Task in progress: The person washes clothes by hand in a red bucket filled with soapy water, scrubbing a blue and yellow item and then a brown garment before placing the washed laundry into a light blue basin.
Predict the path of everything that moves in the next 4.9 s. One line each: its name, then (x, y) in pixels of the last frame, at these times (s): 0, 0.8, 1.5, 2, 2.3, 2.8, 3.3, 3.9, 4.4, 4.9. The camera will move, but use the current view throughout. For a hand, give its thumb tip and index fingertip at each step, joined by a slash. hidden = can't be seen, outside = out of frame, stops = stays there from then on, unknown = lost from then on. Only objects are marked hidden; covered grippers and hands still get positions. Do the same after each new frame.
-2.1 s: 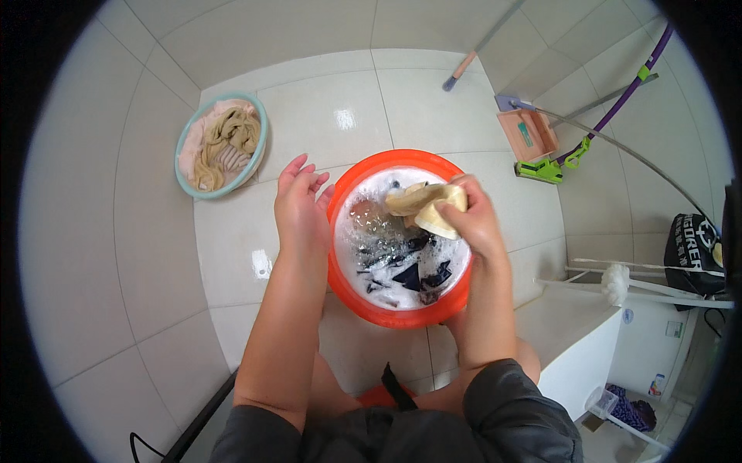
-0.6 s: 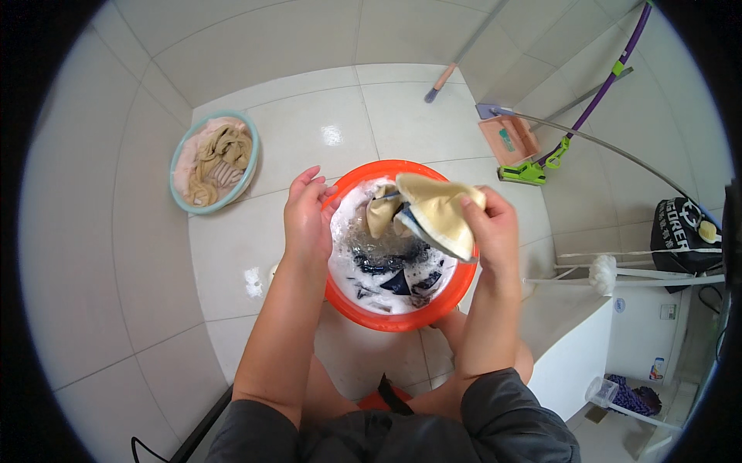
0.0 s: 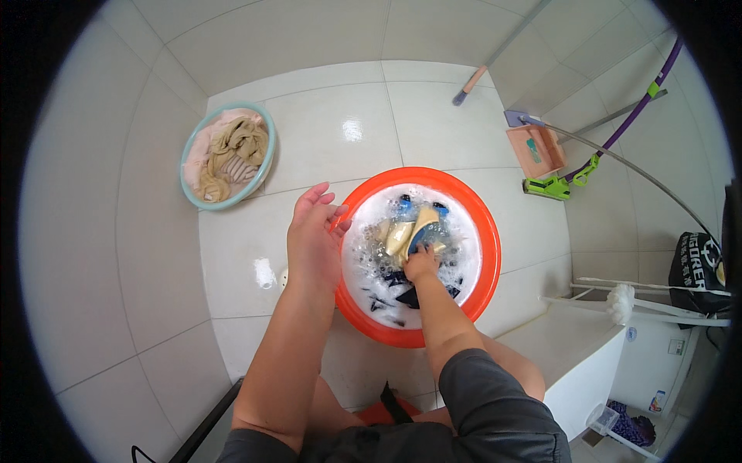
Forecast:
blue and yellow cloth item: (415, 231) (480, 253) (523, 269) (441, 230) (447, 228) (430, 235) (422, 240) (427, 236) (418, 262) (402, 237)
left hand: (328, 205)/(324, 186) (408, 253)/(403, 204) (423, 245)/(430, 236) (433, 222)/(436, 208) (435, 228)/(441, 206) (409, 201)/(415, 192) (415, 208)/(415, 202) (412, 205)/(366, 193) (439, 230)/(427, 213) (390, 205)/(373, 188)
right hand: (403, 262)/(410, 259) (519, 231)/(509, 218) (594, 266)/(581, 257) (479, 245)/(457, 238) (469, 233)/(452, 220) (425, 243)/(453, 217) (455, 225)/(431, 225) (472, 220)/(449, 221) (445, 231)/(417, 229) (449, 257)/(470, 238)

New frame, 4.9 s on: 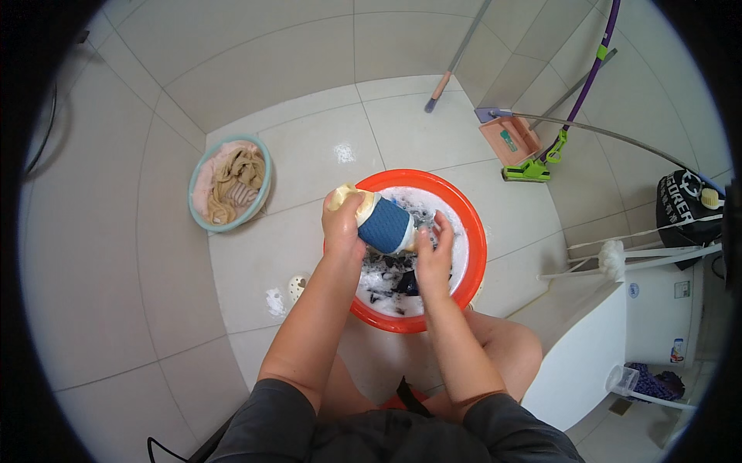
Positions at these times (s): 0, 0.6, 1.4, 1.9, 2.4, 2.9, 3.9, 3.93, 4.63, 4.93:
blue and yellow cloth item: (378, 221) (386, 227) (411, 212) (385, 222) (387, 226) (406, 229) (228, 195) stops
dark navy garment: (403, 284) (403, 284) (403, 284) (403, 284) (403, 284) (403, 284) (403, 284) (403, 284) (402, 285) (406, 258)
left hand: (361, 194)/(349, 185) (378, 205)/(375, 193) (384, 184)/(380, 183) (381, 193)/(385, 193) (376, 199)/(378, 201) (405, 200)/(400, 199) (239, 206)/(228, 217) (240, 205)/(229, 214) (279, 199)/(275, 192) (301, 195)/(298, 187)
right hand: (420, 231)/(437, 215) (417, 211)/(407, 206) (434, 189)/(436, 193) (395, 201)/(400, 204) (394, 197)/(389, 205) (420, 203)/(410, 203) (381, 233)/(371, 236) (383, 233)/(374, 235) (424, 276)/(434, 274) (419, 245)/(417, 243)

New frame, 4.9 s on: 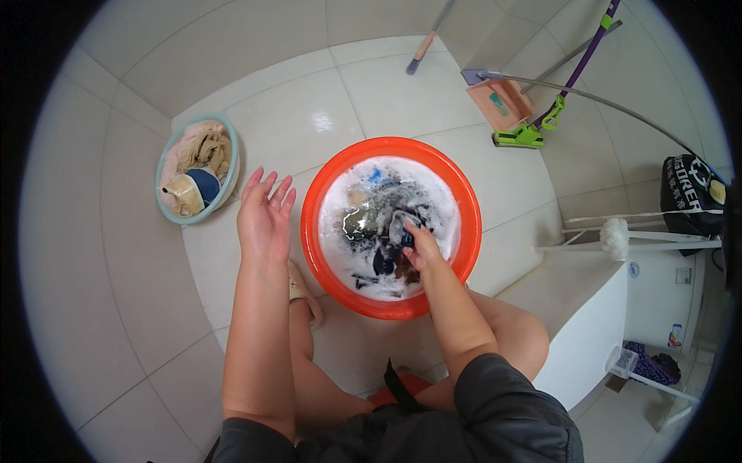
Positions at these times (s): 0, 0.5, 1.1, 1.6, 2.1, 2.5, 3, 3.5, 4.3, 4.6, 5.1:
brown garment: (406, 269) (406, 269) (382, 211) (403, 183) (392, 208) (399, 217) (413, 205) (399, 213) (385, 204) (394, 210) (376, 217)
dark navy garment: (397, 241) (398, 207) (365, 189) stops
left hand: (268, 180)/(265, 168) (296, 173)/(292, 162) (296, 178)/(290, 165) (302, 174)/(299, 163) (310, 177)/(305, 164) (309, 177)/(304, 166) (349, 195)/(339, 183) (356, 219)/(352, 217) (368, 201)/(375, 204) (361, 197)/(360, 194) (344, 210)/(349, 210)
right hand: (409, 221)/(407, 219) (439, 175)/(422, 185) (390, 245)/(401, 233) (445, 164)/(437, 160) (424, 199)/(420, 200) (399, 246)/(415, 234) (422, 190)/(414, 185) (409, 227)/(433, 213) (383, 208)/(386, 209) (421, 215)/(434, 211) (389, 233)/(383, 227)

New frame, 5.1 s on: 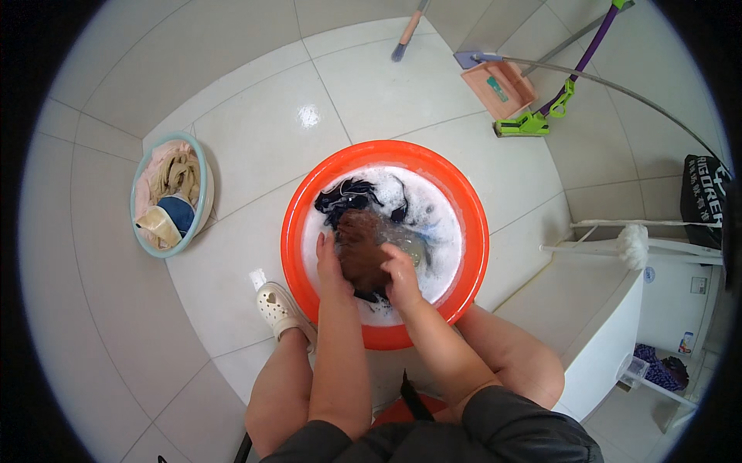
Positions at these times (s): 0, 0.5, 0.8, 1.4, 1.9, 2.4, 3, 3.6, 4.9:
brown garment: (363, 249) (353, 248) (372, 240) (354, 265) (370, 256) (376, 240) (334, 247) (382, 238) (385, 246)
left hand: (327, 234)/(334, 230) (340, 234)/(347, 225) (339, 240)/(335, 230) (336, 234)/(349, 227) (356, 230)/(362, 228) (334, 236)/(329, 230) (323, 232)/(339, 228) (332, 237)/(322, 228) (351, 228)/(347, 224)
right hand: (381, 260)/(374, 253) (350, 253)/(361, 244) (394, 246)/(404, 230) (358, 282)/(361, 271) (378, 238)/(385, 234) (394, 251)/(405, 234) (314, 285)/(329, 261) (403, 249)/(421, 229) (404, 241)/(414, 237)

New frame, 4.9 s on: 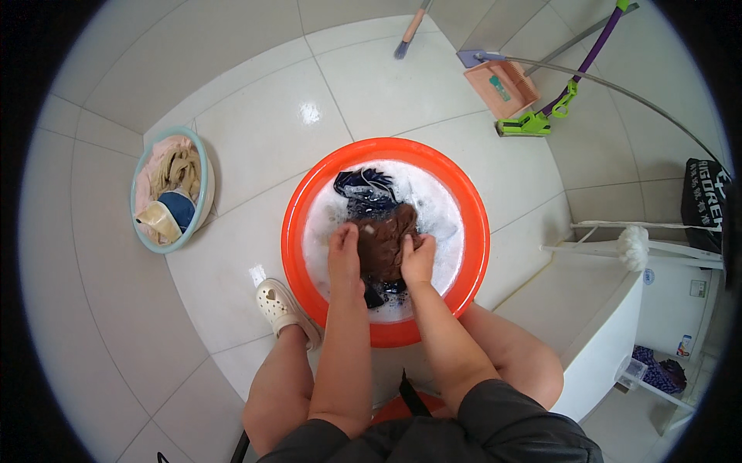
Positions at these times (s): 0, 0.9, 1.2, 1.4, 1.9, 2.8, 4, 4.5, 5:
brown garment: (384, 243) (337, 263) (329, 255) (384, 242) (364, 242) (391, 237) (406, 281) (410, 300) (462, 264)
left hand: (349, 225)/(345, 221) (315, 228)/(339, 223) (324, 233)/(345, 229) (358, 230)/(359, 222) (339, 234)/(323, 229) (355, 222)/(349, 220) (387, 245)/(399, 217) (365, 267)/(360, 235) (387, 277)/(382, 261)
right hand: (402, 238)/(413, 235) (341, 295)/(341, 260) (327, 263)/(339, 244) (395, 225)/(403, 221) (392, 247)/(391, 243) (435, 215)/(427, 220) (420, 204)/(398, 191) (462, 249)/(437, 238) (581, 257)/(560, 241)

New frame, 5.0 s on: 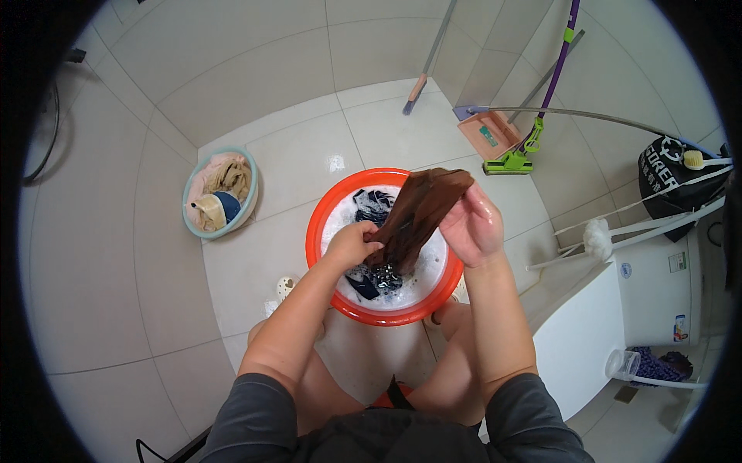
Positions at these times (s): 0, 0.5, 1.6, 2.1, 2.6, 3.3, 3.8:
brown garment: (417, 216) (404, 215) (371, 242) (372, 257) (375, 237) (349, 228) (384, 244)
left hand: (377, 245)/(375, 235) (336, 191)/(335, 193) (356, 256)/(363, 241) (367, 267)/(366, 262) (356, 222)/(358, 220) (366, 211)/(378, 219) (374, 217)/(381, 224)
right hand: (472, 185)/(450, 173) (472, 187)/(475, 184) (384, 262)/(384, 246) (385, 270)/(388, 266) (395, 220)/(397, 218) (363, 213)/(368, 218) (404, 207)/(406, 212)

